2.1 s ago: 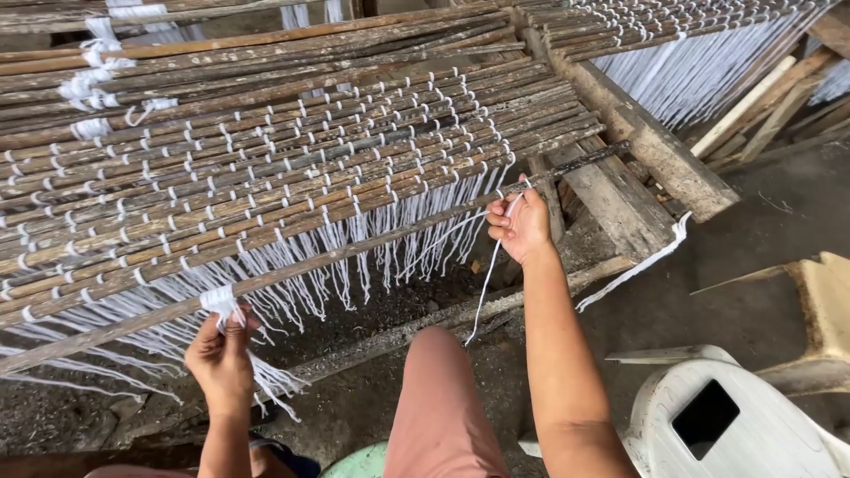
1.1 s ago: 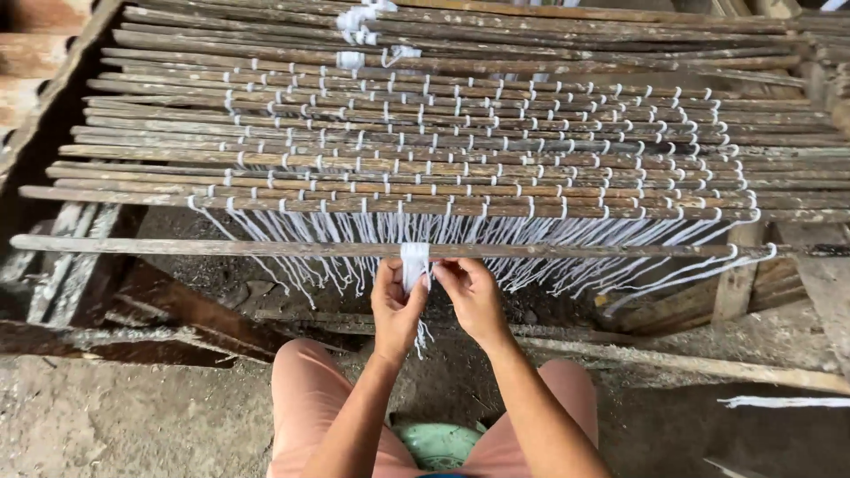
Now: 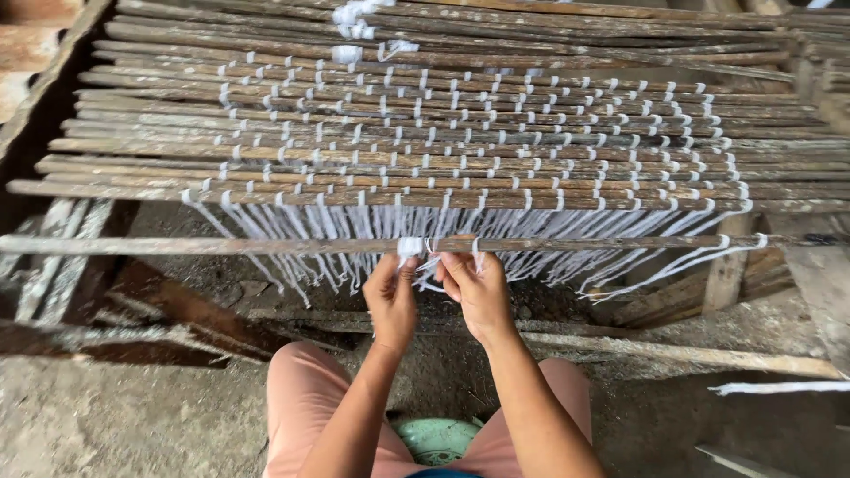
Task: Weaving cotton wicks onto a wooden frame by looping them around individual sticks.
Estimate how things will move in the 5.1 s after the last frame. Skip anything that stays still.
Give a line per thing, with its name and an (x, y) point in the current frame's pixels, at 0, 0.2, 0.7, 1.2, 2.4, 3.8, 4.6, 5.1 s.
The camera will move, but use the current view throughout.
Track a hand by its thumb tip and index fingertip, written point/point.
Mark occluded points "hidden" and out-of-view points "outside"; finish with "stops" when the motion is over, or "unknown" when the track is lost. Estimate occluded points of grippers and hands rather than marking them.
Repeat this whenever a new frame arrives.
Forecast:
bunch of white cotton wicks: (410, 255) (384, 257) (368, 257) (369, 257) (379, 261) (388, 272) (413, 253) (414, 251)
white cotton wick: (475, 260) (522, 264) (615, 278) (657, 281) (623, 278) (631, 271) stops
white cotton wick: (433, 259) (490, 266) (582, 278) (602, 277) (600, 275) (605, 270) stops
right hand: (444, 253)/(439, 251) (510, 252)/(500, 258) (596, 259)/(604, 268) (647, 251)/(634, 268) (548, 295)/(543, 316) (512, 352)/(506, 347) (441, 261)/(433, 250) (426, 259)/(424, 256)

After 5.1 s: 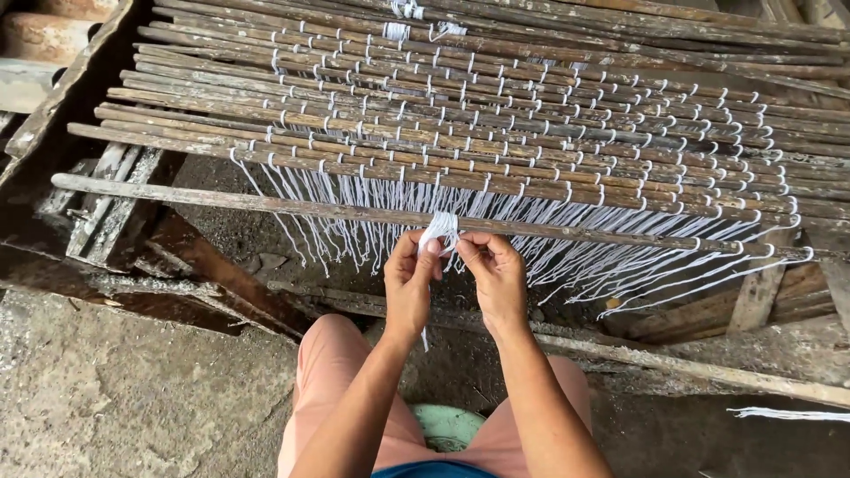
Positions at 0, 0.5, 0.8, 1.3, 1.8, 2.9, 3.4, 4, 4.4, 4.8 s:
bunch of white cotton wicks: (438, 236) (440, 236) (423, 231) (372, 229) (369, 229) (406, 230) (402, 231) (360, 230) stops
white cotton wick: hidden (467, 259) (473, 262) (539, 311) (589, 308) (597, 270) stops
white cotton wick: hidden hidden hidden (497, 271) (561, 272) (570, 273) stops
white cotton wick: hidden hidden hidden hidden hidden hidden (427, 257) (492, 285) (536, 289) (530, 286)
white cotton wick: hidden hidden hidden hidden hidden hidden hidden (463, 265) (517, 255) (511, 258)
left hand: (433, 242)/(442, 244) (437, 239)/(448, 241) (422, 234)/(431, 229) (405, 228)/(415, 239) (406, 233)/(413, 242) (399, 240)/(408, 238) (390, 234)/(396, 235) (375, 230)/(377, 236) stops
right hand: (457, 239)/(455, 237) (456, 242)/(464, 239) (461, 236)/(464, 234) (545, 241)/(523, 243) (626, 246)/(592, 254) (404, 246)/(414, 227) (413, 236)/(415, 228) (497, 236)/(487, 232) (552, 242)/(523, 246) (555, 239)/(515, 247)

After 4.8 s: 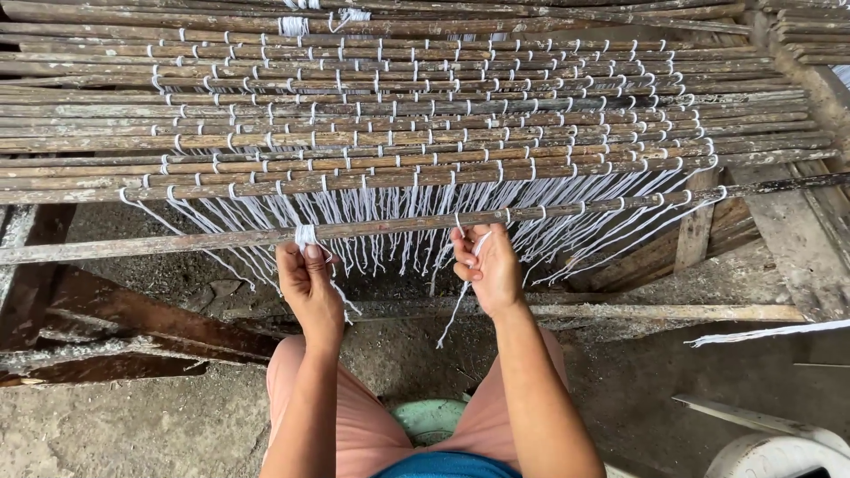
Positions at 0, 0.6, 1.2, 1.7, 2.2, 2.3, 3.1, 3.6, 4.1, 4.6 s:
bunch of white cotton wicks: (305, 239) (309, 240) (307, 243) (308, 240) (306, 244) (304, 243) (261, 238) (258, 237) (258, 236) (255, 243)
white cotton wick: (470, 276) (458, 261) (458, 261) (458, 261) (458, 261) (458, 261) (458, 261) (458, 261) hidden hidden
white cotton wick: (449, 250) (429, 258) (429, 258) (429, 258) (429, 258) (429, 258) (429, 258) (429, 258) hidden hidden
white cotton wick: hidden hidden (270, 262) (290, 288) (299, 288) (292, 272) (328, 305) (350, 290) stops
white cotton wick: hidden hidden hidden hidden hidden hidden (286, 292) (329, 266) (289, 289) (289, 289)
left hand: (307, 246)/(315, 252) (306, 252)/(318, 251) (299, 256)/(315, 255) (303, 256)/(317, 255) (302, 256)/(314, 251) (302, 256)/(312, 251) (256, 245)/(267, 246) (269, 241)/(274, 231) (261, 245)/(269, 238) (252, 258)/(260, 258)
right hand: (496, 217)/(459, 232) (390, 353)/(399, 366) (377, 237)/(371, 226) (336, 273)/(336, 247) (322, 266)/(325, 242) (317, 255)/(320, 244) (370, 230)/(357, 237) (403, 222)/(371, 240) (383, 365)/(398, 364) (269, 254)/(273, 241)

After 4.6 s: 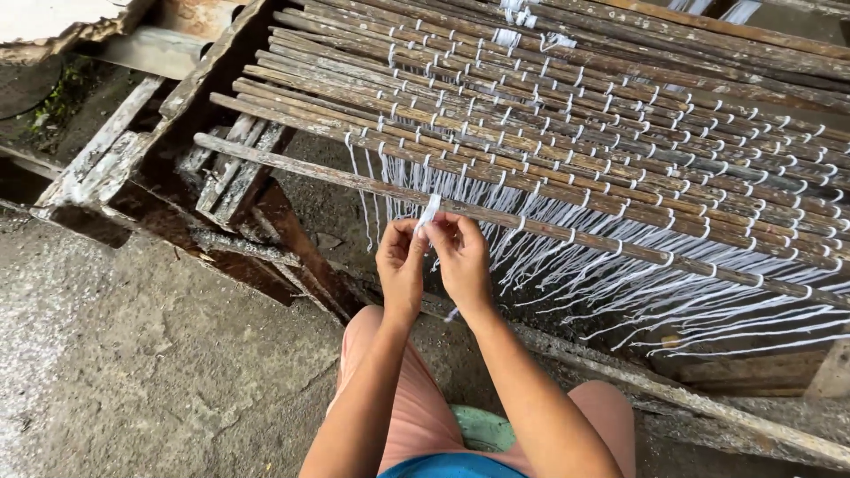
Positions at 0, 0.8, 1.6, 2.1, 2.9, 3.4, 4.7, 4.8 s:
bunch of white cotton wicks: (428, 214) (426, 215) (391, 199) (393, 200) (397, 201) (394, 201) (394, 210) (392, 209)
white cotton wick: hidden hidden (425, 262) (439, 262) (442, 251) (432, 238) hidden hidden
left hand: (422, 226)/(425, 228) (417, 225)/(424, 229) (393, 203)/(401, 211) (391, 207)/(401, 211) (394, 205)/(401, 208) (376, 210)/(397, 214) (402, 217)/(403, 218) (394, 213)/(395, 215)
right hand: (428, 227)/(434, 217) (470, 222)/(464, 216) (445, 219)/(425, 225) (468, 220)/(441, 223) (430, 297)/(426, 302) (407, 323)/(409, 337) (401, 203)/(405, 202) (407, 203)/(410, 203)

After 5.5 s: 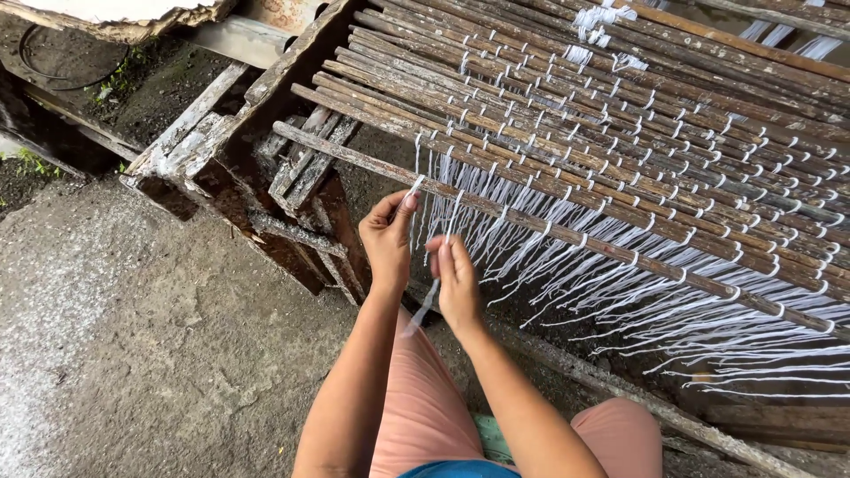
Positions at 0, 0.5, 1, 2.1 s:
white cotton wick: (442, 259) (445, 232) stops
left hand: (413, 196)/(415, 192) (404, 200)/(405, 199) (383, 187)/(385, 189) (386, 186)/(389, 191)
right hand: (442, 246)/(425, 250) (428, 336)/(435, 349) (420, 213)/(404, 210) (436, 223)/(419, 224)

